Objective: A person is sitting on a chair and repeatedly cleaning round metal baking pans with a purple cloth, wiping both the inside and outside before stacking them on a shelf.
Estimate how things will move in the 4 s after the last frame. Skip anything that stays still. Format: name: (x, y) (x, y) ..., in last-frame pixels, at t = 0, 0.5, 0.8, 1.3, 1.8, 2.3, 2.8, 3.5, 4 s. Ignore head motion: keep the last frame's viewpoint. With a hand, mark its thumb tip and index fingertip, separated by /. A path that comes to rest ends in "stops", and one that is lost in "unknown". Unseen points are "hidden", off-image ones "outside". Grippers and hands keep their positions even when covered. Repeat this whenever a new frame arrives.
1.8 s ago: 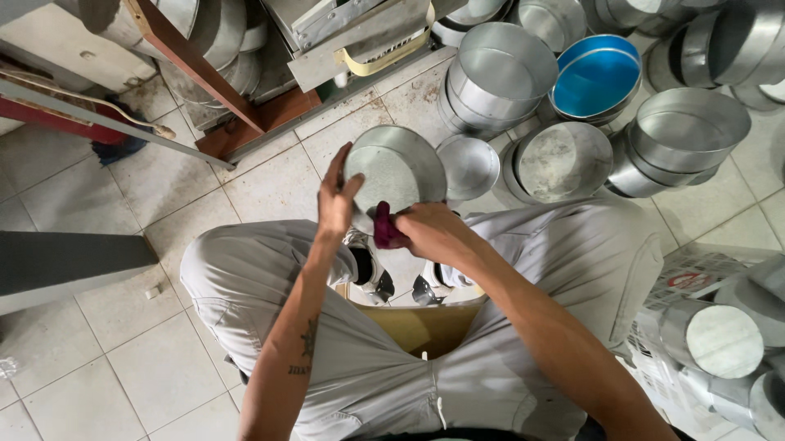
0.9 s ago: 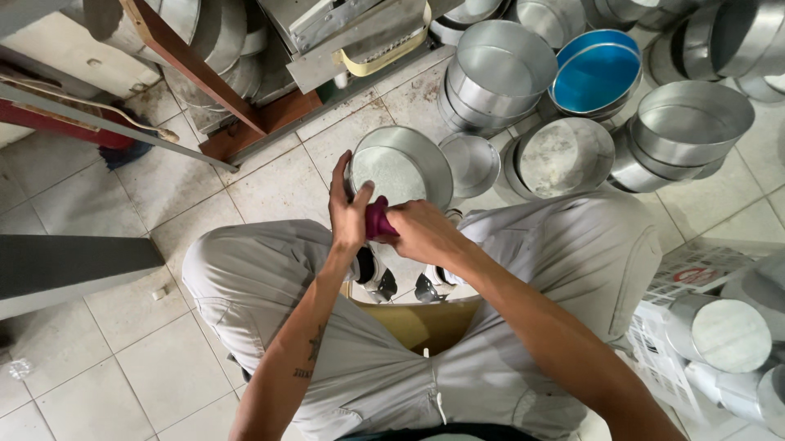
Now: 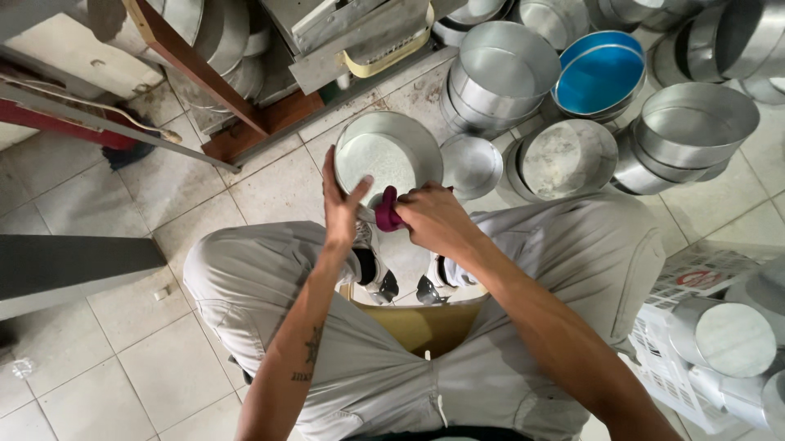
purple cloth: (389, 211) (389, 219) (388, 220) (399, 212) (433, 158) (474, 159) (451, 158) (378, 180) (441, 159)
round metal baking pan: (388, 163) (393, 168) (384, 170) (382, 174) (401, 215) (373, 188) (371, 187) (376, 193) (410, 189)
left hand: (368, 183)/(332, 151) (361, 185)/(344, 145) (352, 179)/(339, 146) (344, 173)/(333, 151) (400, 214)/(390, 219) (363, 192)/(358, 175) (358, 179)/(355, 170) (364, 187)/(379, 194) (388, 198)/(389, 214)
right hand: (417, 229)/(414, 232) (419, 241)/(417, 245) (416, 240)/(420, 244) (417, 234)/(428, 235) (429, 171)/(447, 180) (495, 147)/(467, 143) (487, 147)/(481, 147) (397, 213)/(376, 179) (444, 141)/(436, 152)

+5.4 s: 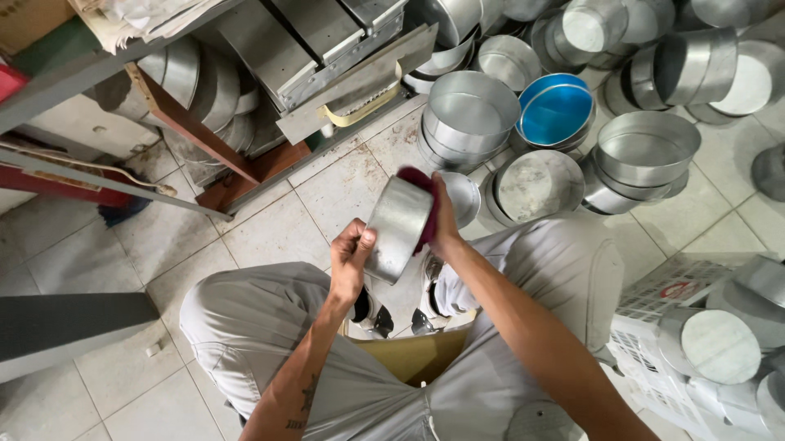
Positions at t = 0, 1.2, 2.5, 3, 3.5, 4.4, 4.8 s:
purple cloth: (424, 202) (415, 211) (414, 209) (416, 200) (391, 212) (428, 257) (476, 239)
round metal baking pan: (397, 228) (387, 232) (378, 230) (377, 223) (375, 234) (360, 195) (391, 193)
left hand: (373, 238)/(376, 253) (355, 233)/(369, 246) (338, 225)/(348, 247) (348, 226)/(362, 227) (355, 231)/(363, 247) (296, 204)/(316, 209) (313, 212)/(311, 171)
right hand: (425, 185)/(398, 185) (426, 188)/(397, 192) (419, 183)/(402, 191) (424, 188)/(413, 189) (402, 203)/(380, 197) (395, 256)/(396, 199) (438, 263)/(432, 180)

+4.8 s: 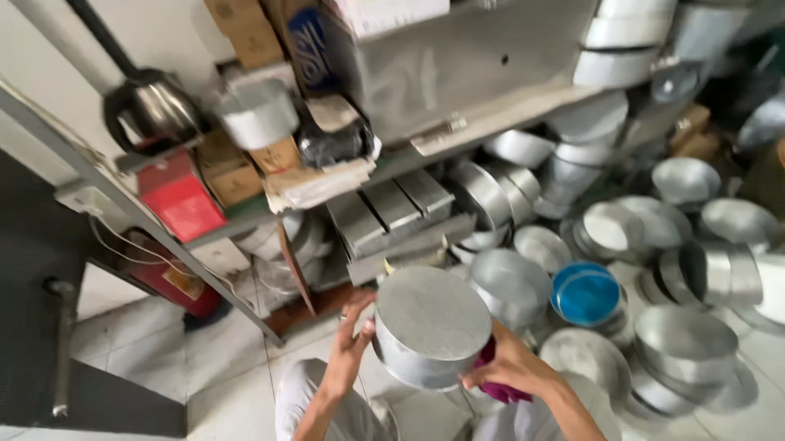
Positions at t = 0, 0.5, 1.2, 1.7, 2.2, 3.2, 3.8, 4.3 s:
purple cloth: (497, 377) (501, 174) outside outside outside (349, 1) (491, 345) (505, 305)
round metal baking pan: (430, 326) (413, 152) outside outside outside hidden hidden hidden
small round metal baking pan: (497, 366) (497, 366) (497, 366) (497, 366) (497, 366) (497, 366) (497, 366) (477, 367)
left hand: (373, 328)/(377, 301) (361, 191)/(321, 126) outside outside outside (320, 49)/(325, 60) (472, 338)/(477, 346) (516, 363)/(515, 363)
right hand: (462, 390)/(464, 325) (468, 221)/(461, 127) outside outside outside outside (507, 340)/(500, 337) (516, 299)/(515, 307)

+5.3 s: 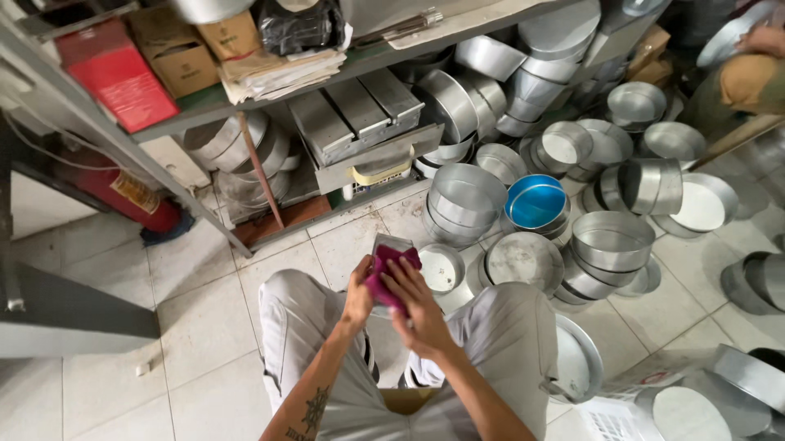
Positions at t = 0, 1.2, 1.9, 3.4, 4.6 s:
purple cloth: (390, 274) (399, 292) (428, 311) (389, 300) (424, 319)
small round metal baking pan: (390, 267) (392, 313) (405, 316) (387, 329) (397, 308)
left hand: (377, 273)/(386, 277) (376, 314)/(386, 297) (391, 307)/(373, 327) (377, 309)/(386, 295) (375, 307)/(377, 317)
right hand: (396, 307)/(388, 274) (408, 319)/(407, 291) (444, 289)/(427, 282) (404, 300)/(395, 287) (440, 290)/(423, 290)

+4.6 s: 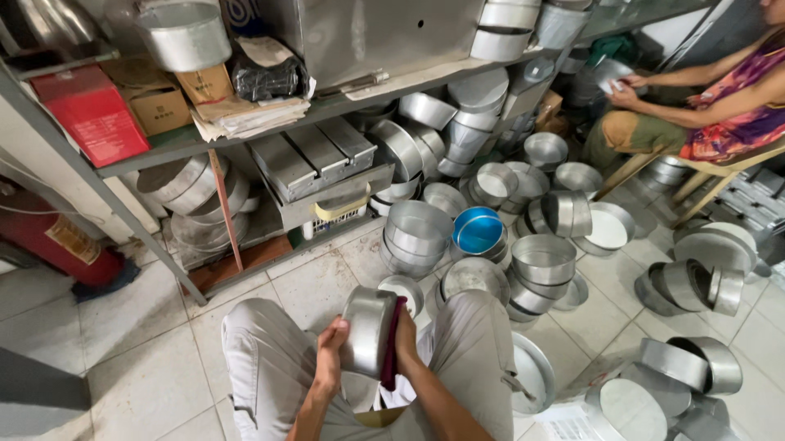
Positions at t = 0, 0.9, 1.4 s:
purple cloth: (394, 343) (392, 351) (362, 308)
small round metal baking pan: (368, 332) (367, 330) (349, 332)
right hand: (406, 312)/(391, 316) (404, 314)/(387, 324) (374, 337)/(367, 314)

